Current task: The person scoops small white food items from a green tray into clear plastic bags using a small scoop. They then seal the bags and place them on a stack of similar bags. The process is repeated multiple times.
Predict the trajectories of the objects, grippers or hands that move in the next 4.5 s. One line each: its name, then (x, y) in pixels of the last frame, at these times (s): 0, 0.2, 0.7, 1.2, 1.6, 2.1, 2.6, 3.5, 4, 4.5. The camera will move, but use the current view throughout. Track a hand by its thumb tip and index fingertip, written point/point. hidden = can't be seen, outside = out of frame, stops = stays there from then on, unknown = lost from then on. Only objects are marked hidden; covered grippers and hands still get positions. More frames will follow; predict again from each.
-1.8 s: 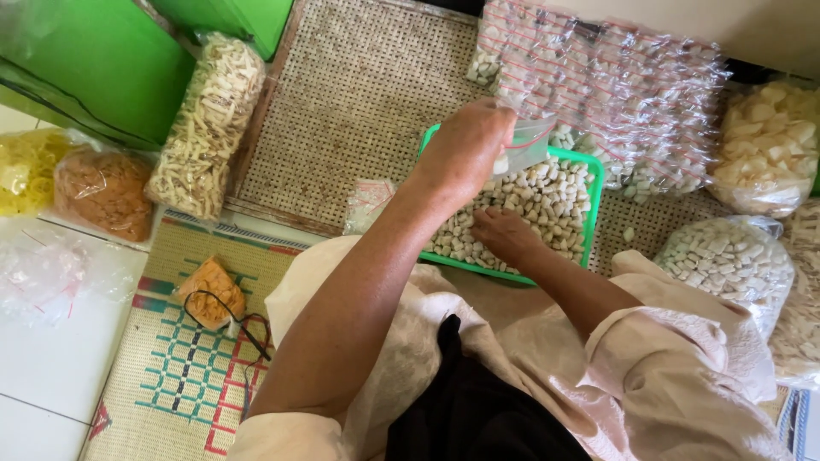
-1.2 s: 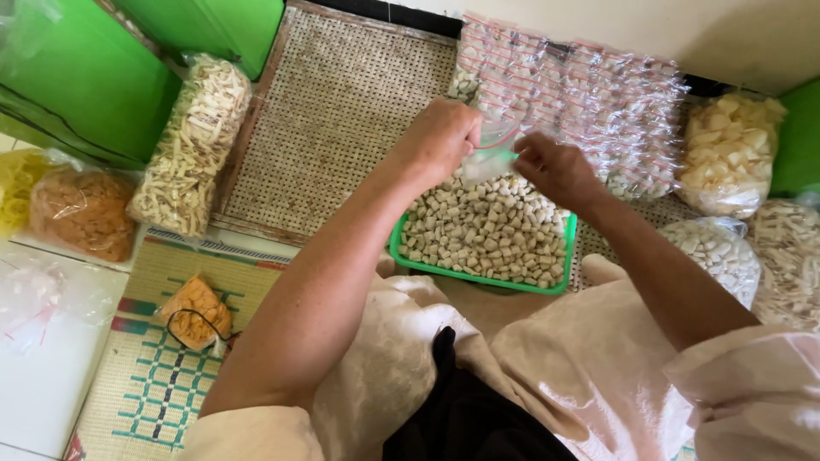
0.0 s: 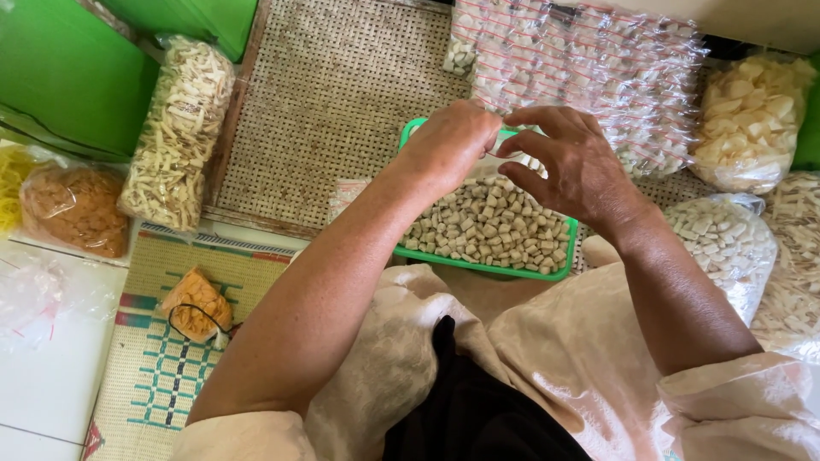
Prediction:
small clear zip bag with red seal: (502, 156) (491, 161) (483, 139) (474, 140) (478, 142) (485, 158) (492, 137) (480, 127) stops
left hand: (484, 152)/(487, 152) (470, 152)/(473, 156) (459, 130)/(456, 147) (455, 130)/(449, 148) (451, 132)/(454, 148) (468, 154)/(474, 153) (471, 130)/(473, 141) (454, 122)/(454, 130) (449, 130)/(447, 132) (459, 134)/(456, 136)
right hand: (503, 164)/(505, 159) (505, 164)/(515, 157) (500, 221)/(478, 219) (505, 230)/(480, 212) (495, 173)/(492, 161) (504, 136)/(507, 121) (514, 154)/(517, 119) (479, 199)/(473, 202) (479, 228)/(458, 219) (480, 237)/(455, 224)

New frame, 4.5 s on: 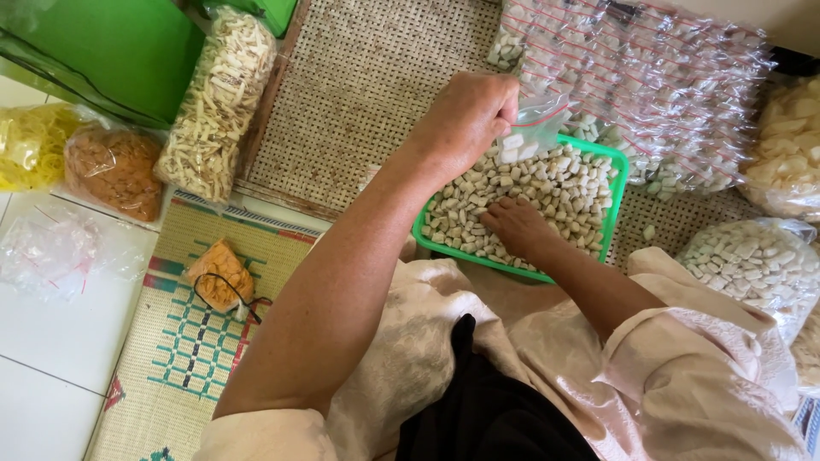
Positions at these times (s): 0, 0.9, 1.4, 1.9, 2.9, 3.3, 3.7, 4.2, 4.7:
small clear zip bag with red seal: (530, 129) (538, 140) (542, 163) (544, 149) (522, 136) (514, 136) (512, 136) (517, 139) (529, 145)
left hand: (509, 128)/(506, 130) (516, 135)/(515, 138) (528, 154)/(527, 153) (521, 138)/(524, 146) (496, 127)/(497, 135) (490, 131)/(487, 137) (489, 128)/(484, 137) (498, 128)/(495, 136) (509, 135)/(508, 139)
right hand: (507, 236)/(483, 220) (572, 132)/(573, 121) (572, 132)/(562, 133) (578, 128)/(578, 103) (525, 197)/(525, 193) (519, 185)/(516, 174) (517, 191)/(510, 183) (540, 158)/(539, 151) (554, 123)/(550, 109)

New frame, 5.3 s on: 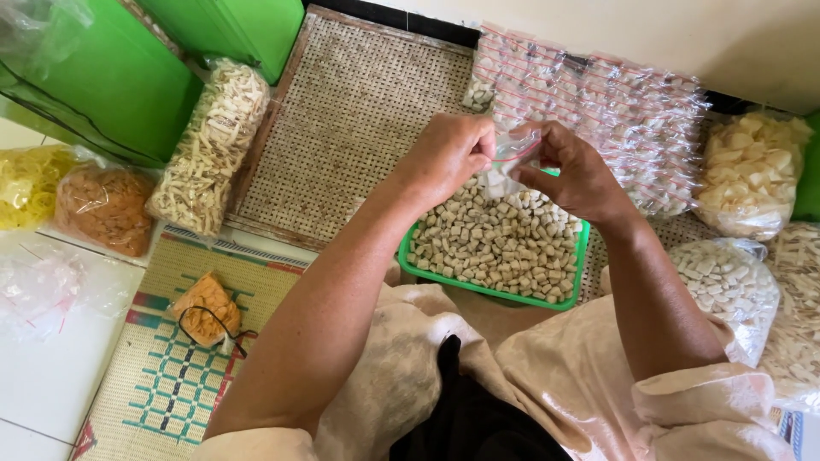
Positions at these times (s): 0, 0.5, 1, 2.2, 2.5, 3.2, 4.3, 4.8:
small clear zip bag with red seal: (510, 163) (511, 162) (510, 159) (483, 164) (491, 170) (492, 187) (490, 185) (481, 167)
left hand: (488, 164)/(486, 168) (486, 163)/(488, 163) (492, 164)/(490, 161) (460, 167)/(461, 166) (470, 172)/(470, 169) (482, 179)/(483, 179) (478, 176)/(477, 180) (456, 160)/(460, 164)
right hand: (513, 179)/(516, 138) (508, 171)/(513, 144) (508, 170)/(502, 153) (509, 211)/(510, 204) (530, 150)/(536, 126) (504, 163)/(497, 162) (525, 170)/(505, 168) (514, 198)/(505, 196)

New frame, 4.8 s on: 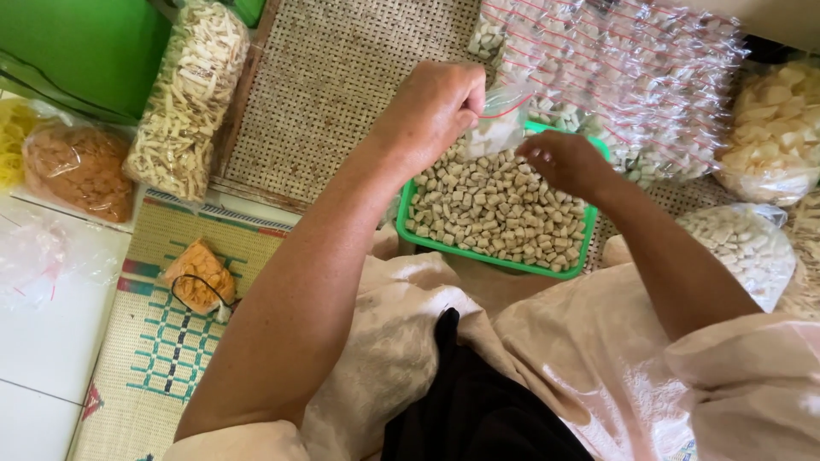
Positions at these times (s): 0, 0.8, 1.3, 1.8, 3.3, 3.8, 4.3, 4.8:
small clear zip bag with red seal: (497, 122) (491, 121) (495, 124) (493, 131) (519, 134) (520, 125) (490, 109) (480, 124)
left hand: (469, 114)/(474, 118) (464, 119)/(470, 122) (467, 116)/(475, 119) (468, 123)/(475, 128) (493, 125)/(498, 126) (491, 124)/(497, 125) (466, 113)/(468, 117) (450, 121)/(456, 124)
right hand: (528, 156)/(518, 154) (498, 191)/(495, 192) (490, 219)/(479, 211) (516, 152)/(516, 137) (511, 153)/(520, 94) (513, 143)/(522, 106) (483, 190)/(478, 180) (481, 211)/(472, 202)

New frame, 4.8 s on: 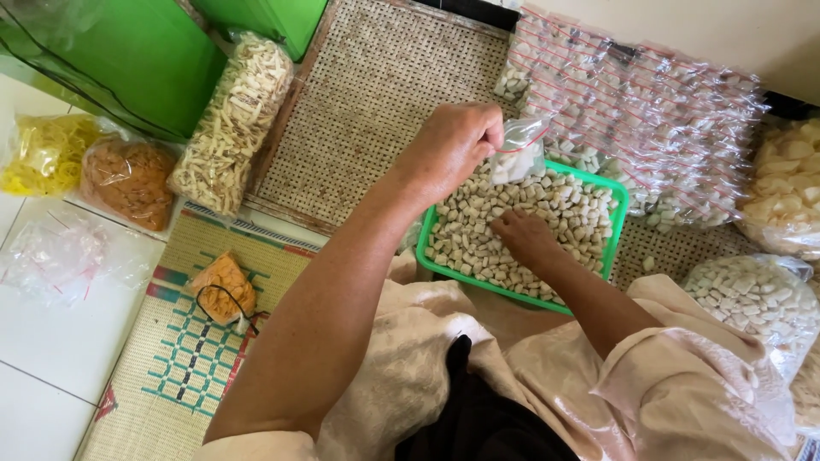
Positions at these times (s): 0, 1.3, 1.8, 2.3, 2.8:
small clear zip bag with red seal: (518, 151) (531, 191) (525, 155) (516, 158) (517, 159)
left hand: (489, 148)/(496, 151) (520, 170)/(526, 178) (499, 136)/(503, 148) (493, 148)/(495, 150) (494, 148)/(500, 152)
right hand: (505, 237)/(497, 228) (532, 190)/(540, 175) (594, 161)/(592, 151) (544, 217)/(538, 206) (539, 223)/(538, 215)

